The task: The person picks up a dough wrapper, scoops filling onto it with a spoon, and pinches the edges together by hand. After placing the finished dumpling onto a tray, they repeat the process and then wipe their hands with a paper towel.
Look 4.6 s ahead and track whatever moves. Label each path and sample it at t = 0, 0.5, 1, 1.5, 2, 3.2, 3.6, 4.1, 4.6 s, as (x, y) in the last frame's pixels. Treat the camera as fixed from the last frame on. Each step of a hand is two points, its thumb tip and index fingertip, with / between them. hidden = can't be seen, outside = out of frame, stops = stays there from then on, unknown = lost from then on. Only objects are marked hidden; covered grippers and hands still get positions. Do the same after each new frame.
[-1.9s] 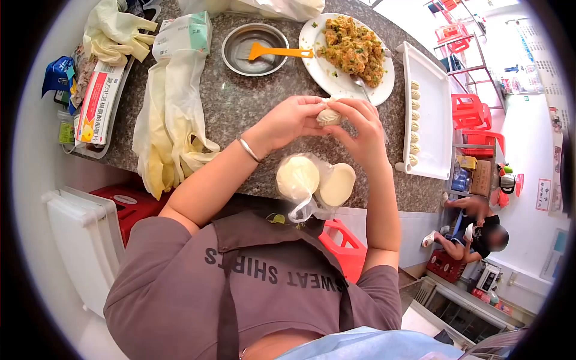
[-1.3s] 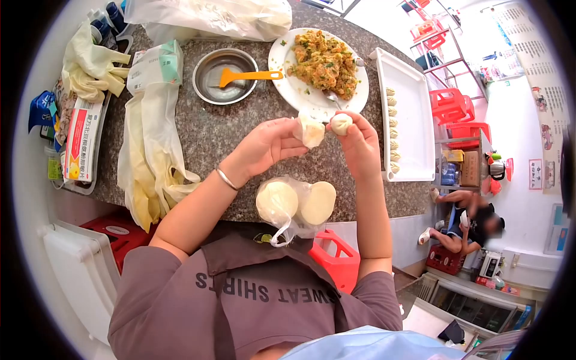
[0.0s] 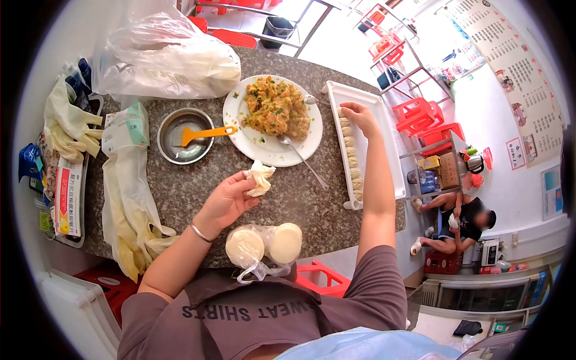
crumpled paper towel: (259, 178) (260, 179) (300, 178) (254, 206) (274, 174) (364, 223) stops
stack of round dough wrappers: (285, 243) (285, 243) (285, 243) (285, 243) (285, 243) (285, 243) (286, 243) (309, 229) (286, 214)
left hand: (252, 181)/(260, 173) (253, 179)/(256, 177) (238, 166)/(240, 164) (218, 155)/(239, 154) (212, 161)/(244, 148) (269, 198)/(281, 191) (277, 218)/(287, 208) (279, 231)/(292, 213) (274, 215)/(281, 189)
right hand: (343, 110)/(340, 107) (321, 123)/(318, 116) (303, 177)/(309, 173) (257, 210)/(252, 205) (277, 184)/(270, 174) (372, 222)/(370, 217) (292, 242)/(299, 231) (321, 226)/(322, 214) (293, 211)/(297, 197)

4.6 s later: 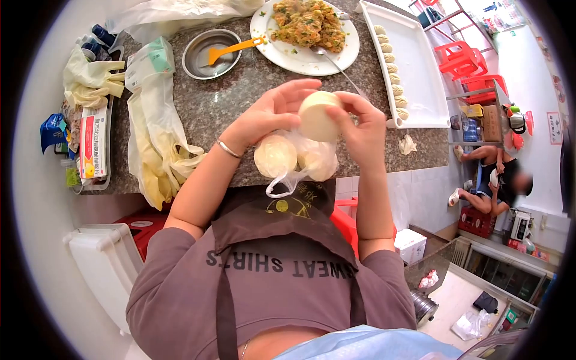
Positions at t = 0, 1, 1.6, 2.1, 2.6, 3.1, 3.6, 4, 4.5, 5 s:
stack of round dough wrappers: (320, 115) (310, 105) (308, 98) (309, 97) (310, 101) (309, 103) (307, 105) (303, 109) (302, 113) (308, 112)
left hand: (306, 113)/(314, 88) (304, 105)/(305, 94) (301, 96)/(300, 89) (300, 95)/(303, 86) (299, 92)/(303, 89) (309, 112)/(311, 94) (302, 102)/(308, 94) (306, 109)/(309, 103) (309, 119)/(306, 110) (308, 108)/(310, 105)
right hand: (327, 109)/(332, 95) (315, 103)/(312, 97) (311, 107)/(315, 97) (318, 100)/(320, 91) (321, 96)/(318, 91) (321, 90)/(321, 83) (321, 90)/(320, 83) (316, 92)/(319, 83) (306, 96)/(309, 96) (318, 95)/(319, 95)

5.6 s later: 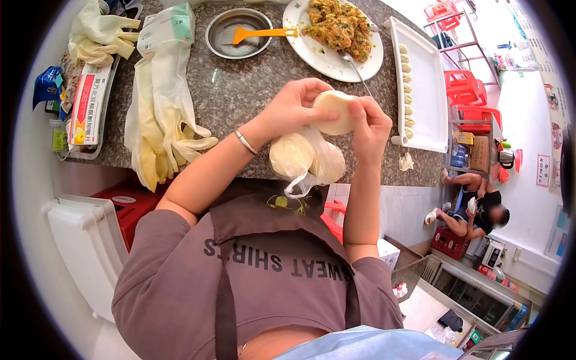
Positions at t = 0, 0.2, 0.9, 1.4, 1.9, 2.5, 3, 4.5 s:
stack of round dough wrappers: (335, 112) (332, 111) (336, 114) (342, 143) (329, 161) stops
dough wrapper / dumpling: hidden hidden hidden hidden (330, 157) (331, 150) (320, 90) (310, 79)
metal spoon: (361, 78) (361, 78) (361, 78) (361, 78) (361, 78) (361, 78) (365, 73) (344, 79)
left hand: (337, 119)/(337, 104) (333, 114)/(332, 100) (334, 120)/(332, 106) (333, 137)/(345, 122) (327, 146)/(336, 137) (329, 152)/(342, 141) (311, 74)/(321, 76) (298, 69)/(312, 67)
right hand: (347, 104)/(342, 101) (359, 98)/(349, 98) (353, 106)/(351, 104) (360, 137)/(354, 135) (346, 155)/(351, 150) (341, 157)/(347, 151) (373, 92)/(371, 82) (353, 97)/(349, 89)

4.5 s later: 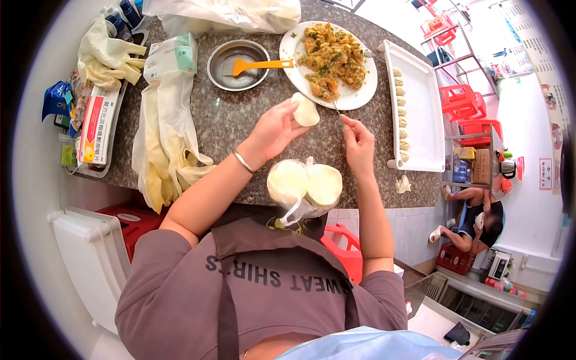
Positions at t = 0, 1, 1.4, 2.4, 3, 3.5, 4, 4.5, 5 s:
dough wrapper / dumpling: (305, 110) (308, 104) (308, 104) (293, 94) (305, 95) (312, 97) (313, 102) (313, 104) (317, 109)
metal spoon: (337, 109) (328, 106) (328, 109) (334, 105) (330, 85) stops
left hand: (294, 101)/(307, 98) (289, 91)/(308, 91) (289, 88)/(309, 92) (281, 83)/(294, 79) (304, 101)/(303, 86) (308, 107)/(309, 97) (307, 108)/(310, 100) (308, 110)/(306, 102) (313, 114)/(315, 105)
right hand: (347, 125)/(343, 117) (343, 126)/(338, 117) (340, 125)/(334, 116) (348, 128)/(345, 115) (328, 109)/(329, 99) (324, 96)/(320, 93) (322, 104)/(321, 101) (321, 106)/(324, 104) (323, 108)/(325, 105)

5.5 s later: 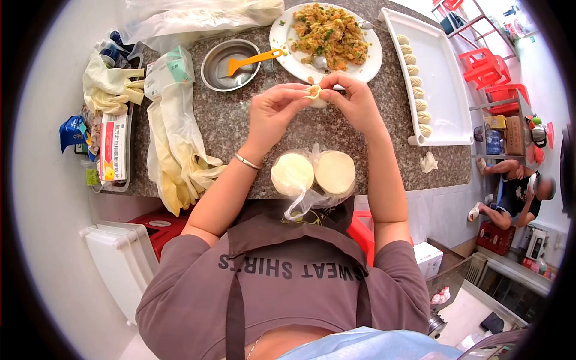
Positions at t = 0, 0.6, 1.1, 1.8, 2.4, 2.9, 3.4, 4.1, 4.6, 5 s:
left hand: (306, 101)/(308, 93) (301, 98)/(300, 89) (302, 96)/(298, 91) (302, 99)/(302, 91) (303, 100)/(306, 93) (303, 97)/(305, 92) (303, 99)/(306, 94) (300, 95)/(303, 90) (301, 96)/(307, 89) (296, 94)/(314, 94)

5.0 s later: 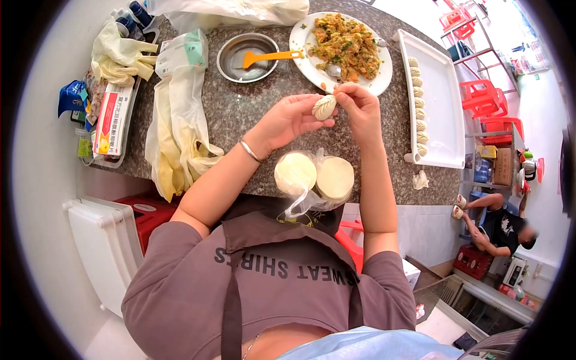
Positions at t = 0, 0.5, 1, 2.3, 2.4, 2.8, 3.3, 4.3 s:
dough wrapper / dumpling: (324, 107) (324, 102) (329, 109) (412, 56) stops
metal spoon: (337, 75) (337, 75) (337, 75) (337, 75) (337, 75) (337, 75) (337, 75) (355, 86)
round dough wrapper: hidden hidden (335, 176) (335, 176) (335, 176) (335, 176) (334, 176) (321, 107)
left hand: (313, 97)/(329, 99) (307, 90)/(322, 93) (314, 96)/(326, 99) (318, 100)/(331, 102) (319, 101)/(331, 103) (335, 135)/(346, 146) (326, 161)/(337, 160) (316, 103)/(324, 98)
right hand: (338, 93)/(336, 91) (353, 146)/(356, 145) (349, 170)/(359, 157) (422, 61)/(415, 55) (396, 107)/(391, 100) (351, 172)/(354, 163) (338, 155)/(340, 152) (370, 105)/(366, 95)

